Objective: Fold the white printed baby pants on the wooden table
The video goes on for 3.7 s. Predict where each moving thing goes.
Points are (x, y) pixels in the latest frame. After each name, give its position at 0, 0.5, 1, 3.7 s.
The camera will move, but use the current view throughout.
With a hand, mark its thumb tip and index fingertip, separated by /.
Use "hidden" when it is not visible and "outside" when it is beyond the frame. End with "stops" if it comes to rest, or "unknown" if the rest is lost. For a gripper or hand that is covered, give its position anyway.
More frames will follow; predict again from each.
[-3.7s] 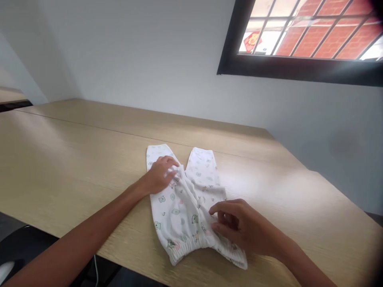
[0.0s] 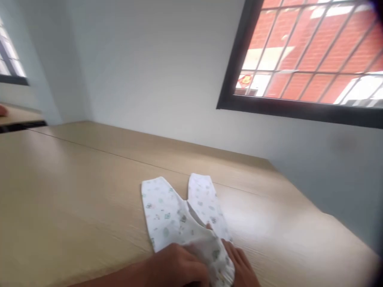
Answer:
white printed baby pants: (187, 226) (189, 229) (190, 230) (191, 234)
right hand: (219, 267)/(206, 243) (219, 265)/(205, 244) (223, 271)/(218, 278) outside

